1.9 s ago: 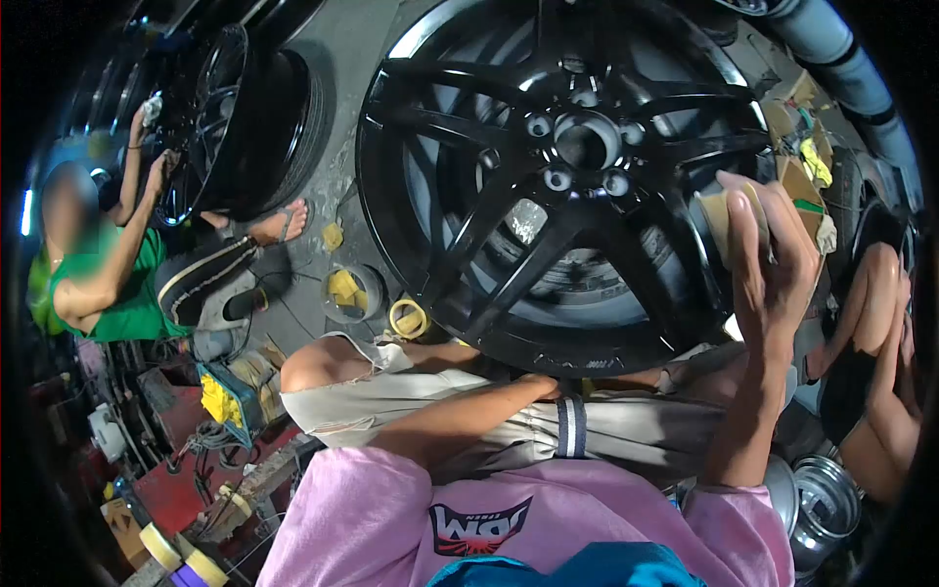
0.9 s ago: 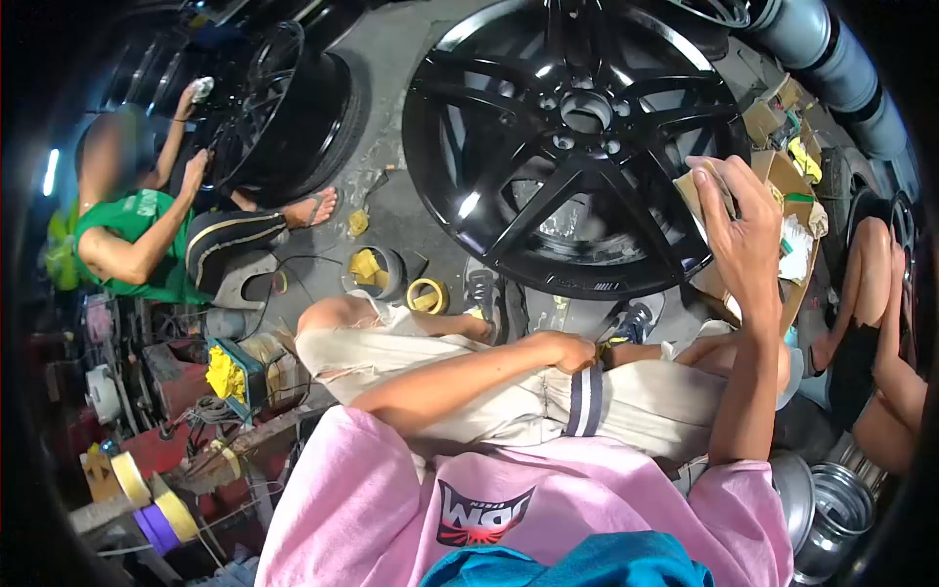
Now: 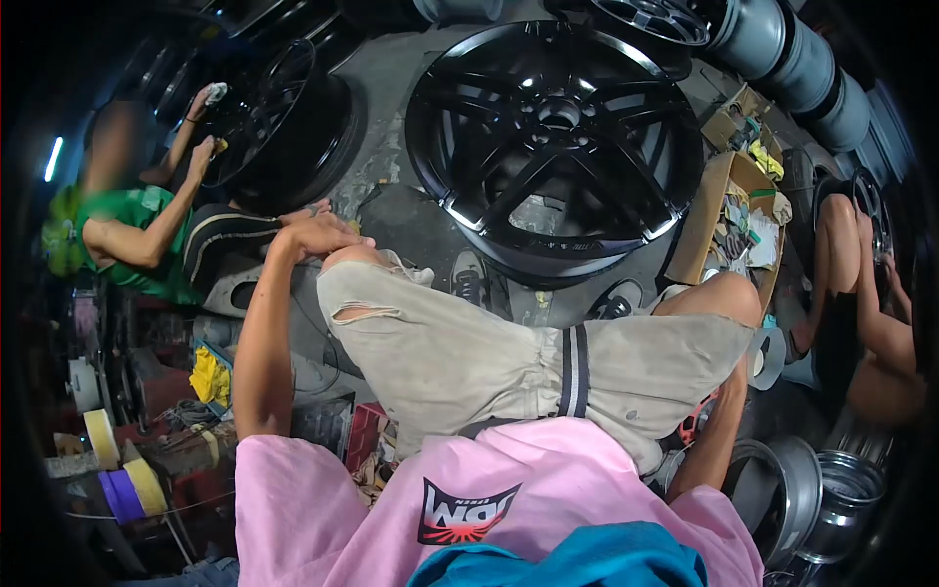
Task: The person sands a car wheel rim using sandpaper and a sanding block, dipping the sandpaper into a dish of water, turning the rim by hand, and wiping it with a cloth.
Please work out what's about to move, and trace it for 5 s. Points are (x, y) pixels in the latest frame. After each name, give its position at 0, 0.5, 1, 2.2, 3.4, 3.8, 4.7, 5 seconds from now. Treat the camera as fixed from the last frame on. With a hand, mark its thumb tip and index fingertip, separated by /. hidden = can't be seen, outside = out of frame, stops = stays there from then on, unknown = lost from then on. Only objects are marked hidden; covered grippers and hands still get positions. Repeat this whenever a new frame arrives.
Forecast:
worn tan and pale gray sandpaper piece: hidden hidden hidden hidden (379, 150) (321, 159) (302, 163) (309, 342)
left hand: (371, 242)/(359, 250) (348, 253)/(350, 257) (357, 208)/(352, 226) (448, 455)/(423, 450) (379, 169)/(365, 154) (306, 149)/(303, 158) (273, 170)/(276, 174) (297, 342)/(297, 344)
right hand: (741, 316)/(720, 310) (773, 306)/(740, 292) (789, 294)/(778, 296) (651, 447)/(662, 436) (527, 231)/(526, 218) (588, 260)/(571, 226) (550, 245)/(551, 234) (545, 245)/(548, 229)

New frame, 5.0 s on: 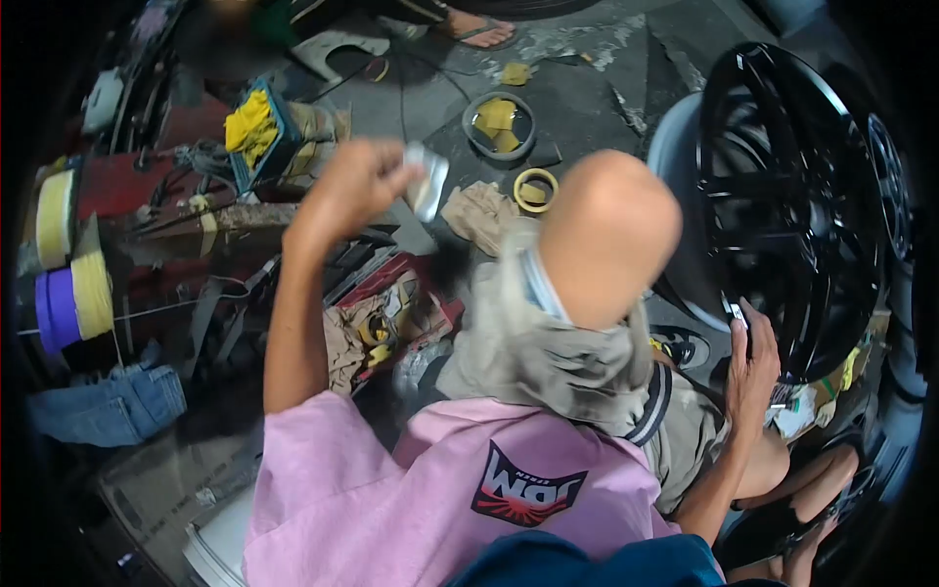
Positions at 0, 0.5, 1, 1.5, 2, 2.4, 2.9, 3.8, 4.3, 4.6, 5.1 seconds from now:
worn tan and pale gray sandpaper piece: (425, 182) (405, 299) hidden hidden hidden hidden hidden hidden hidden hidden hidden
dark gray sandpaper with yellow backing: hidden hidden hidden (439, 255) (533, 191) (533, 140) (857, 341) (786, 356) (759, 330) (732, 274) (743, 281)
left hand: (410, 173)/(406, 172) (406, 319)/(395, 318) (433, 285)/(427, 296) (444, 251)/(427, 272) (522, 197)/(522, 191) (518, 141)/(515, 147) (843, 327)/(848, 321) (837, 231)/(829, 216) (819, 170)/(794, 147) (814, 174)/(790, 148) (792, 261)/(782, 236)
right hand: (741, 319)/(748, 302) (712, 294)/(727, 265) (711, 295)/(728, 263) (710, 294)/(729, 260) (709, 289)/(731, 263) (709, 298)/(731, 268) (799, 376)/(813, 337) (782, 376)/(790, 357) (754, 337)/(756, 330) (737, 296)/(736, 291) (739, 301)/(737, 302)

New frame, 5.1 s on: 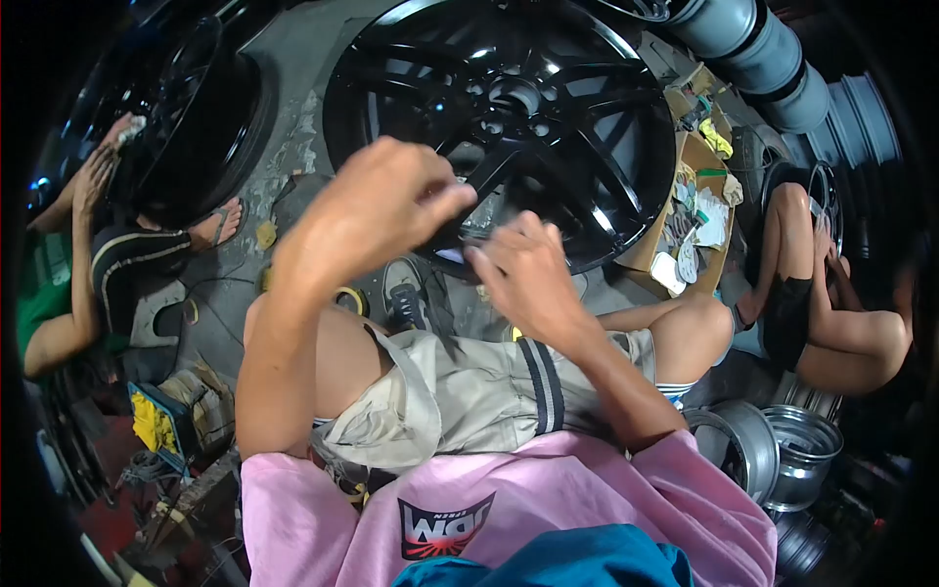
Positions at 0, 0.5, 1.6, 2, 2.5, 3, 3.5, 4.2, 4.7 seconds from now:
dark gray sandpaper with yellow backing: (474, 242) (579, 255) (633, 282) (644, 277) (619, 290) (570, 269) (623, 250) (622, 264) (622, 262)
left hand: (459, 198)/(440, 189) (511, 293)/(501, 249) (539, 304)/(531, 250) (626, 291)/(615, 260) (602, 292)/(586, 294) (593, 138)/(583, 166) (538, 102)/(534, 121) (625, 258)/(615, 270) (606, 260)/(605, 263)
right hand: (484, 261)/(491, 258) (589, 280)/(584, 256) (642, 284)/(624, 288) (670, 271)/(638, 284) (626, 284)/(605, 292) (579, 294)/(584, 270) (603, 287)/(609, 257) (593, 301)/(625, 254) (625, 274)/(631, 255)

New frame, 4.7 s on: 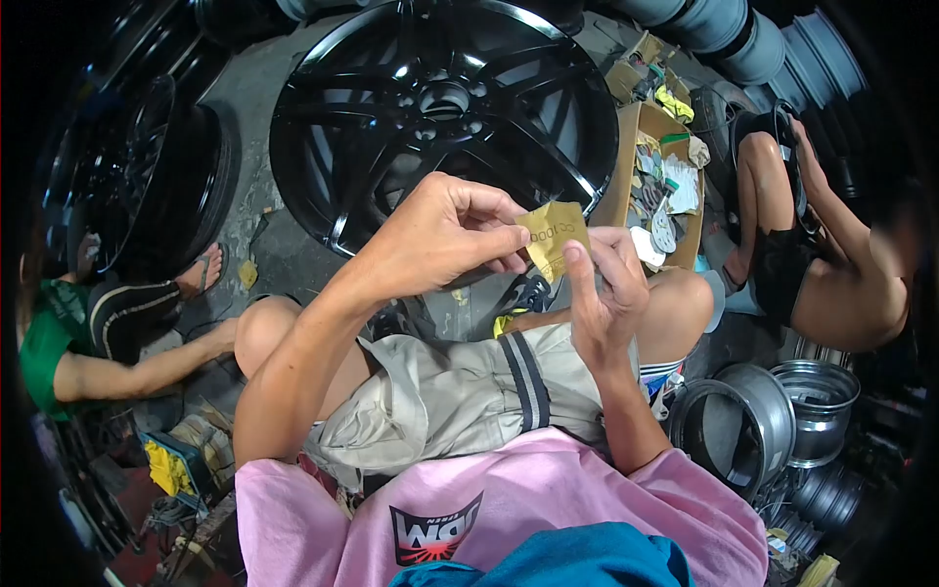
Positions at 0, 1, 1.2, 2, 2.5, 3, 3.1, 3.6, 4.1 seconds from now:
dark gray sandpaper with yellow backing: (555, 236) (474, 258) (480, 256) (400, 273) (424, 278) (412, 242) (405, 260) (398, 257) (409, 257)
left hand: (530, 237)/(534, 241) (395, 177)/(392, 180) (293, 163)/(297, 166) (275, 170)/(276, 177) (279, 170)/(276, 182) (308, 175)/(299, 182) (305, 178)/(296, 183) (319, 181)/(306, 184) (335, 184)/(320, 186)
right hand: (563, 249)/(567, 229) (499, 292)/(477, 264) (498, 292)/(476, 269) (432, 300)/(402, 282) (444, 303)/(420, 283) (410, 262)/(411, 251) (415, 272)/(416, 261) (416, 275)/(408, 262) (423, 278)/(414, 264)

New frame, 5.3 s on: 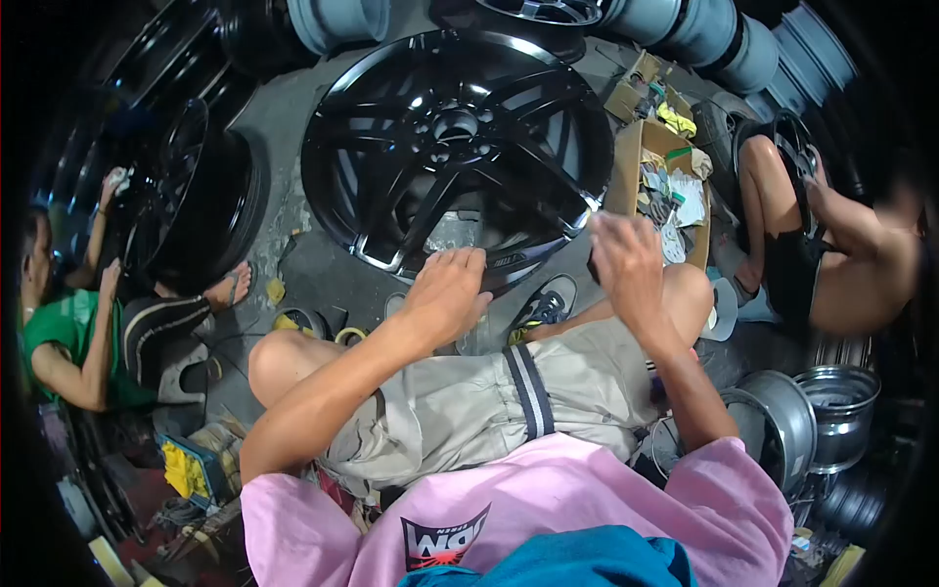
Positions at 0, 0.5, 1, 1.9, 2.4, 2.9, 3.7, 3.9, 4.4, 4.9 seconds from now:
dark gray sandpaper with yellow backing: (596, 219) (608, 174) (601, 192) (467, 28) (343, 71) (316, 99) (296, 210) (327, 250) (302, 226) (343, 264)
left hand: (485, 296)/(481, 255) (453, 312)/(444, 268) (510, 311)/(503, 278) (401, 314)/(407, 290) (408, 310)/(410, 290) (397, 309)/(398, 294) (428, 310)/(424, 301) (407, 329)/(400, 315) (433, 337)/(427, 324) (461, 361)/(450, 351)
right hand: (589, 247)/(587, 221) (602, 190)/(608, 177) (596, 204)/(601, 189) (459, 31)/(475, 33) (347, 79)/(348, 70) (323, 105)/(321, 96) (317, 220)/(298, 208) (350, 257)/(326, 244) (325, 237)/(307, 224) (376, 284)/(347, 268)

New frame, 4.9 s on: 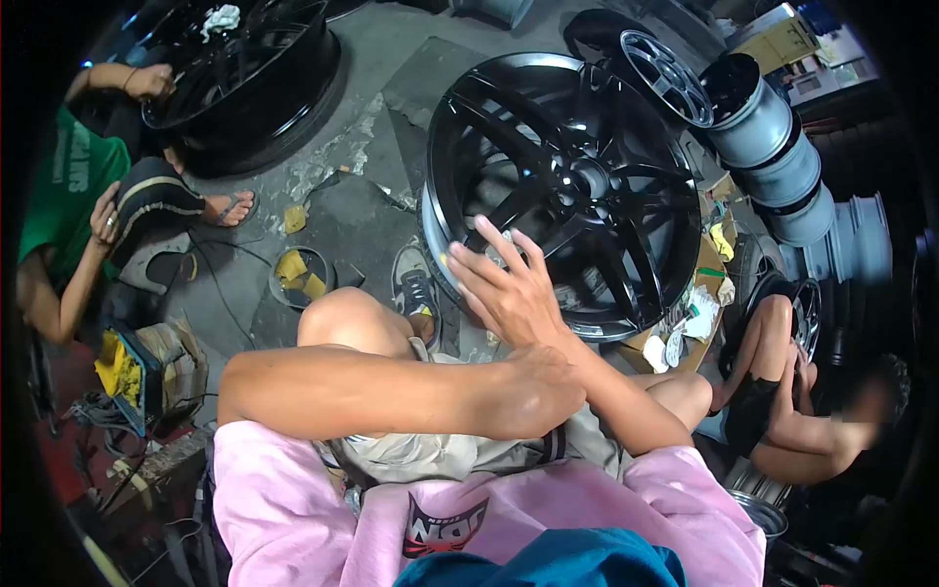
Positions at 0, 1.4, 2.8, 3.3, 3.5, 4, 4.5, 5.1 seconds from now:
dark gray sandpaper with yellow backing: (449, 260) (671, 131) (700, 259) (621, 358) (681, 331) (690, 302) (686, 321) (677, 330)
left hand: (556, 417)/(546, 403) (538, 365)/(534, 316) (556, 356)/(552, 318) (556, 350)/(575, 308) (558, 353)/(574, 307) (613, 368)/(624, 323) (679, 325)/(691, 306) (663, 339)/(649, 343)
right hand: (475, 297)/(455, 267) (669, 130)/(670, 133) (693, 274)/(696, 264) (623, 364)/(621, 371) (694, 335)/(681, 351) (707, 305)/(683, 317) (697, 313)/(675, 322) (688, 323)/(674, 326)

